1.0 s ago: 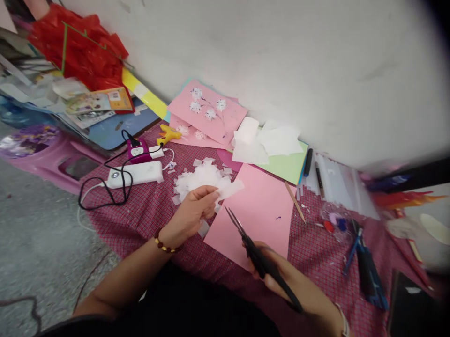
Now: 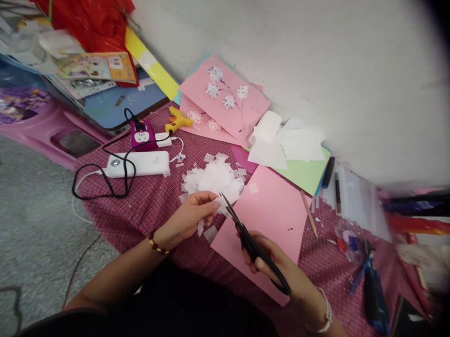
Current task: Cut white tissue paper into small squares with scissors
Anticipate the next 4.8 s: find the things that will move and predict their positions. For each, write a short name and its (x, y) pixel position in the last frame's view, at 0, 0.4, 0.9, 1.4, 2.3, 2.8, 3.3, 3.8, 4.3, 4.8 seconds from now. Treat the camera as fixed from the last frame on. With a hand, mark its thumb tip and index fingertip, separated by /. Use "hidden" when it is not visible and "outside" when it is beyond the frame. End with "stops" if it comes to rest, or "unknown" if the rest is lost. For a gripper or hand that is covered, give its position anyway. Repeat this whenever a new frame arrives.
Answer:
black-handled scissors: (250, 243) (249, 239) (262, 260) (262, 264) (270, 262) (270, 273) (260, 262) (263, 258) (269, 260) (264, 253)
white tissue paper strip: (222, 201) (222, 202) (235, 213) (235, 215) (219, 223) (224, 224) (224, 223) (229, 219) (229, 207) (237, 212)
left hand: (223, 204)/(217, 207) (223, 207)/(218, 208) (239, 214)/(230, 219) (234, 227)/(234, 210) (230, 220)/(230, 207) (237, 198)/(241, 205) (235, 198)/(242, 206) (232, 204)/(237, 207) (228, 212)/(223, 216) (235, 219)/(229, 223)
right hand: (255, 261)/(238, 242) (252, 252)/(240, 242) (263, 280)/(248, 251) (264, 281)/(248, 256) (273, 276)/(258, 257) (274, 293)/(257, 269) (266, 278)/(256, 274) (263, 271)/(252, 259) (278, 280)/(257, 253) (271, 270)/(262, 267)

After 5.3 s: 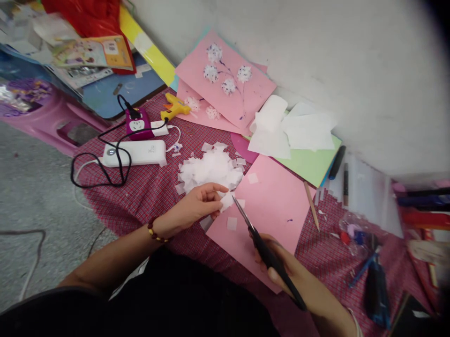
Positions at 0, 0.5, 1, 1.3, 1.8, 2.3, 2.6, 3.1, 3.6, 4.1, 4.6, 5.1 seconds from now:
black-handled scissors: (263, 248) (260, 254) (262, 253) (289, 235) (291, 231) stops
white tissue paper strip: (226, 200) (228, 200) (222, 204) (206, 210) (226, 229) (237, 220) (246, 225) hidden hidden hidden hidden hidden
small white tissue square: hidden hidden hidden (277, 205) (277, 205) (277, 205) (277, 205) (277, 205) (279, 203) (271, 215) (256, 216) (253, 217)
left hand: (225, 206)/(229, 193) (223, 209)/(229, 190) (222, 209)/(229, 195) (211, 211)/(217, 206) (229, 237)/(234, 221) (244, 233)/(248, 215) (237, 238)/(245, 234) (198, 213)/(195, 216) unknown
right hand: (265, 265)/(250, 241) (259, 273)/(246, 245) (267, 282)/(249, 249) (287, 251)/(293, 231) (244, 245)/(237, 236) (244, 223)/(241, 230) (250, 226)/(249, 234) (281, 218)/(275, 214) (280, 206)/(275, 204) (270, 215)/(264, 220) (255, 220)/(250, 222) (248, 220)/(249, 226)

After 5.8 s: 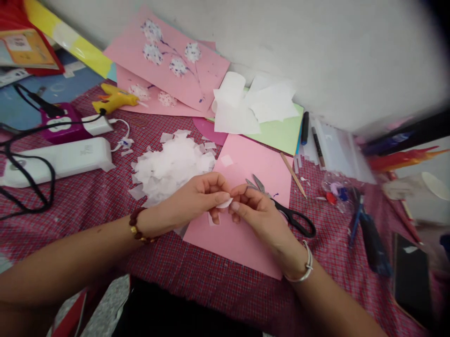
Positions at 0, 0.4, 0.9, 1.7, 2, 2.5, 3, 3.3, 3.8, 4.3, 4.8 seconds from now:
small white tissue square: (214, 219) (214, 219) (214, 219) (229, 199) (226, 200) (226, 202) (231, 203) (234, 199) (234, 197) (228, 193) (240, 188)
left hand: (234, 198)/(227, 199) (230, 191)/(231, 192) (204, 172)/(206, 173) (228, 197)/(221, 202) (225, 198)/(218, 202) (225, 201)/(216, 207) (223, 198)/(228, 198) (228, 200)/(229, 207) (226, 201)/(224, 205) (221, 198)/(222, 203) (210, 178)/(212, 183)
right hand: (229, 203)/(229, 200) (231, 201)/(233, 206) (220, 217)/(216, 223) (227, 206)/(226, 207) (224, 202)/(226, 208) (221, 207)/(226, 209) (232, 194)/(233, 209) (234, 192)/(233, 209) (225, 204)/(229, 211) (228, 201)/(229, 204) (241, 192)/(245, 198)

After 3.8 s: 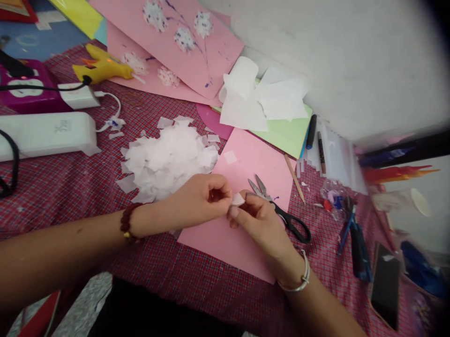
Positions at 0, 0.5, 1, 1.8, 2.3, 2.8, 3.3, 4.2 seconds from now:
small white tissue square: (238, 199) (229, 194) (241, 190) (233, 196) (256, 181) hidden hidden hidden
small white tissue square: hidden hidden (218, 193) (218, 193) (218, 193) (217, 190) (216, 193) (233, 192)
left hand: (228, 202)/(226, 207) (224, 200)/(224, 205) (213, 176)/(216, 183) (230, 199)/(229, 205) (192, 157)/(192, 162) (194, 158)/(200, 157) (199, 180)/(198, 187) (222, 189)/(221, 191)
right hand: (228, 207)/(231, 215) (231, 203)/(231, 207) (243, 194)/(247, 201) (235, 201)/(233, 209) (259, 186)/(259, 190) (227, 192)/(223, 197) (227, 192)/(225, 197) (228, 190)/(229, 191)

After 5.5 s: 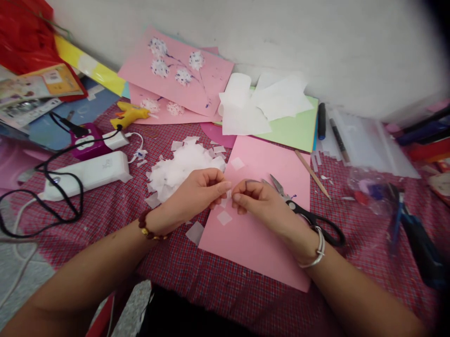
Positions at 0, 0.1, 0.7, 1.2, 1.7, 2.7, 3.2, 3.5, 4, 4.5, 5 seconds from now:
small white tissue square: (229, 194) (230, 193) (229, 195) (226, 186) (234, 187) (239, 185) hidden hidden hidden hidden hidden
small white tissue square: (224, 218) (224, 218) (224, 218) (224, 218) (224, 218) (224, 218) (224, 218) (224, 218) (224, 218) (232, 201) (229, 197)
left hand: (232, 184)/(225, 191) (232, 183)/(225, 191) (232, 183)/(225, 193) (225, 187)/(224, 193) (233, 188)/(226, 197) (194, 168)/(192, 176) (194, 166)/(191, 172) (201, 165)/(192, 176) (205, 174)/(200, 181) (214, 195)/(216, 202) (229, 199)/(222, 202)
right hand: (231, 196)/(235, 201) (233, 194)/(237, 201) (233, 195)/(234, 197) (235, 194)/(229, 192) (238, 185)/(242, 191) (256, 182)/(250, 183) (227, 200)/(227, 202) (232, 207)/(229, 208) (228, 216)/(226, 217) (232, 201)/(234, 206) (230, 200)/(233, 206)

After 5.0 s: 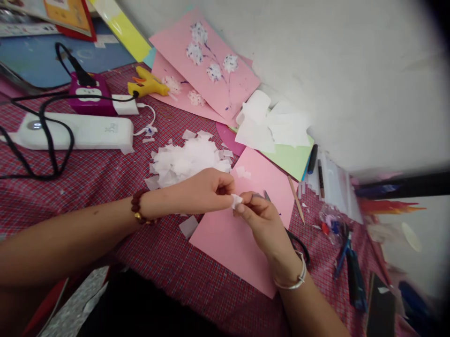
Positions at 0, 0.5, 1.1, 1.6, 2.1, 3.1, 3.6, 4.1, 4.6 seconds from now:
left hand: (236, 202)/(228, 203) (234, 205)/(231, 209) (234, 202)/(228, 204) (237, 199)/(231, 201) (242, 195)/(234, 194) (227, 199)/(226, 205) (228, 200)/(226, 208) (231, 204)/(232, 205) (227, 200)/(225, 208)

